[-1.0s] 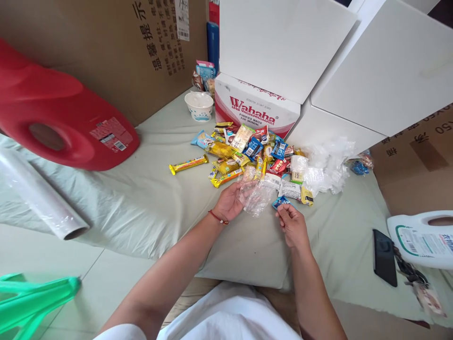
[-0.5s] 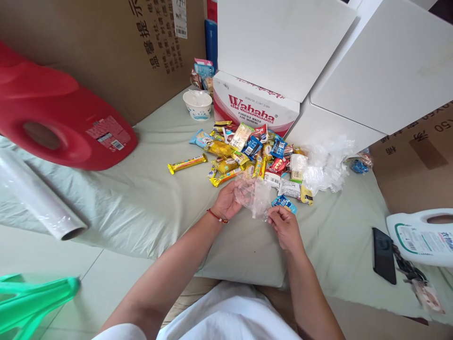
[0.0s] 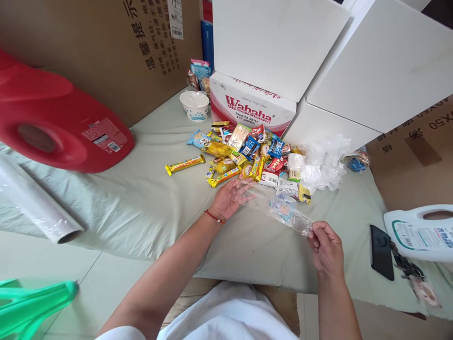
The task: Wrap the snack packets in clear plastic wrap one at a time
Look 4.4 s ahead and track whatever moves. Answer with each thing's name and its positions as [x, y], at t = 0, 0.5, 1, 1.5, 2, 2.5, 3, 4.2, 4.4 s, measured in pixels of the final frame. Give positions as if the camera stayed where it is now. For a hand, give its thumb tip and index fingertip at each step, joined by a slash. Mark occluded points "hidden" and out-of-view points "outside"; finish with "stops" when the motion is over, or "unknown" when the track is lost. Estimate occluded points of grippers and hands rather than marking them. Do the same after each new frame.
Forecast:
clear plastic wrap sheet: [282, 208] [279, 214] [263, 255] [244, 235] [244, 227] [247, 227] [254, 235] [260, 239] [260, 239]
white snack packet: [287, 188] [287, 188] [287, 188] [287, 188] [287, 188] [287, 188] [287, 188] [290, 180] [281, 204]
left hand: [240, 181]/[239, 186] [249, 184]/[243, 191] [226, 222]/[216, 226] [192, 225]/[187, 211] [209, 242]/[219, 247] [245, 227]/[251, 218] [227, 236]/[229, 215] [229, 216]/[230, 199] [229, 215]/[230, 198]
right hand: [313, 224]/[312, 230] [304, 236]/[304, 230] [294, 215]/[294, 215] [267, 201]/[271, 202] [279, 198]/[282, 200] [270, 202]/[272, 190] [290, 207]/[289, 198] [289, 191]/[289, 174] [277, 217]/[279, 189]

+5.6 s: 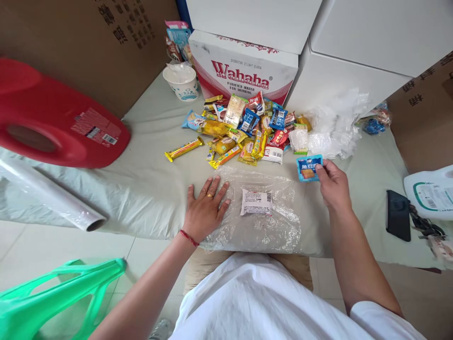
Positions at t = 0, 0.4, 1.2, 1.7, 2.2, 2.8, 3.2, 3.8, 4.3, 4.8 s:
clear plastic wrap sheet: [260, 213] [260, 213] [255, 211] [255, 214] [259, 218] [254, 219] [248, 214] [253, 217] [253, 210] [242, 200]
left hand: [227, 200]/[228, 184] [224, 200]/[225, 184] [260, 214]/[268, 206] [259, 210]/[262, 205] [253, 203]/[244, 208] [228, 194]/[244, 184] [198, 229]/[210, 229] [235, 219]/[251, 216] [235, 230]/[241, 234] [188, 203]/[190, 193]

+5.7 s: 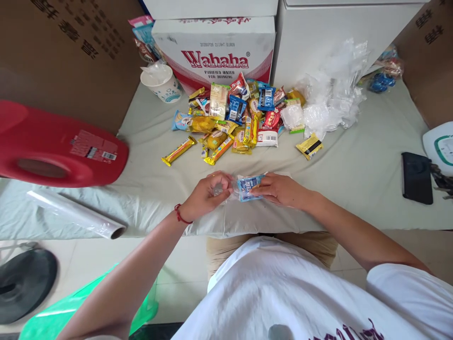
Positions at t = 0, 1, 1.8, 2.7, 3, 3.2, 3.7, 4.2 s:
clear plastic wrap sheet: [241, 188] [244, 185] [268, 184] [241, 185] [233, 190] [236, 193] stops
small blue snack packet: [251, 187] [252, 185] [260, 184] [243, 185] [245, 187] stops
left hand: [235, 190]/[226, 193] [244, 198]/[252, 186] [252, 192]/[260, 178] [239, 193]/[246, 186] [200, 213]/[210, 203] [219, 209]/[224, 188] [219, 194]/[222, 182] [227, 219]/[229, 206]
right hand: [260, 196]/[249, 195] [256, 192]/[248, 194] [291, 165]/[291, 167] [248, 183]/[246, 184] [249, 187]/[246, 184] stops

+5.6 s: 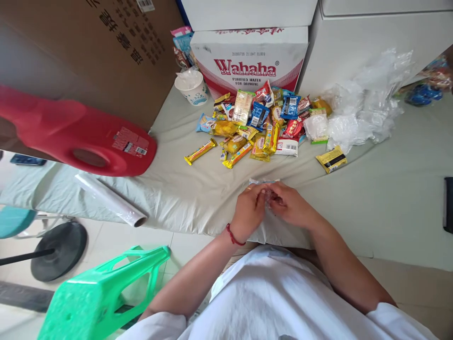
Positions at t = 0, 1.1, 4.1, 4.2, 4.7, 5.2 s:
clear plastic wrap sheet: [265, 189] [267, 203] hidden hidden hidden hidden
small blue snack packet: [266, 192] [268, 203] hidden hidden hidden hidden
white paper bowl: [191, 88] [191, 88] [211, 118] [243, 150] [271, 186] [276, 174]
crumpled wad of plastic wrap: [189, 80] [189, 80] [215, 118] [244, 148] [270, 188] [300, 157]
left hand: [266, 190]/[273, 194] [257, 208]/[251, 210] [209, 139]/[210, 147] [233, 171]/[233, 180] [254, 198]/[265, 195] [257, 187]/[264, 187]
right hand: [269, 201]/[261, 194] [270, 203]/[272, 196] [357, 167]/[357, 145] [333, 165]/[329, 141] [271, 187]/[260, 183] [305, 163]/[294, 142]

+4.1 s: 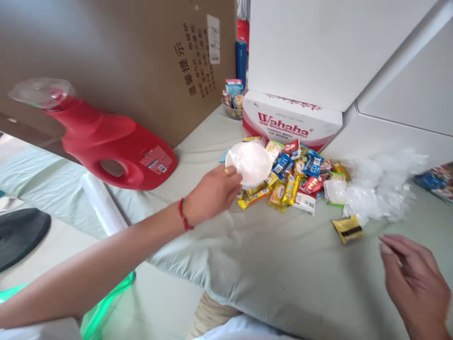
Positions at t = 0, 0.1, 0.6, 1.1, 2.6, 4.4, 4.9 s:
white paper bowl: [248, 164] [271, 203] [289, 245] [296, 235] outside stops
crumpled wad of plastic wrap: [250, 163] [275, 203] [288, 248] [333, 232] hidden hidden hidden
clear plastic tub: [233, 108] [233, 108] [233, 108] [233, 108] hidden [236, 102] [223, 124]
bunch of assorted snack packets: [233, 95] [233, 95] [233, 95] [233, 95] hidden [234, 92] [219, 119]
left hand: [241, 183]/[237, 189] [258, 224]/[254, 232] [269, 256]/[282, 256] [277, 248]/[285, 249] [322, 302]/[318, 271] [235, 118]/[238, 105] [218, 140]/[219, 143]
right hand: [386, 255]/[388, 232] [368, 254]/[371, 232] [286, 244]/[274, 233] [336, 239]/[325, 211] [389, 274]/[376, 268] unknown

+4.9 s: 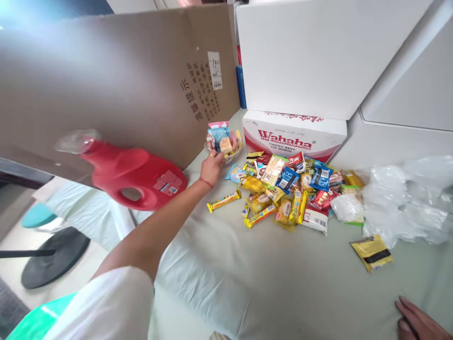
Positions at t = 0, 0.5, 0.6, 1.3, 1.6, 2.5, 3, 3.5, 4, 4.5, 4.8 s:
clear plastic tub: [226, 146] [290, 178] [318, 177] [437, 312] outside outside outside stops
bunch of assorted snack packets: [224, 140] [270, 159] [300, 169] [297, 182] stops
clear plastic wrap piece: hidden hidden hidden hidden hidden hidden [371, 214] [394, 253] [327, 273] [316, 273] [312, 267]
left hand: [223, 160]/[224, 162] [252, 191]/[243, 187] [277, 176]/[271, 182] [361, 264]/[360, 262] [392, 301]/[385, 295] [380, 304]/[378, 311] [381, 312]/[379, 310] [362, 282]/[357, 276] [316, 275]/[307, 272] [300, 241]/[294, 244] [303, 245]/[296, 246]

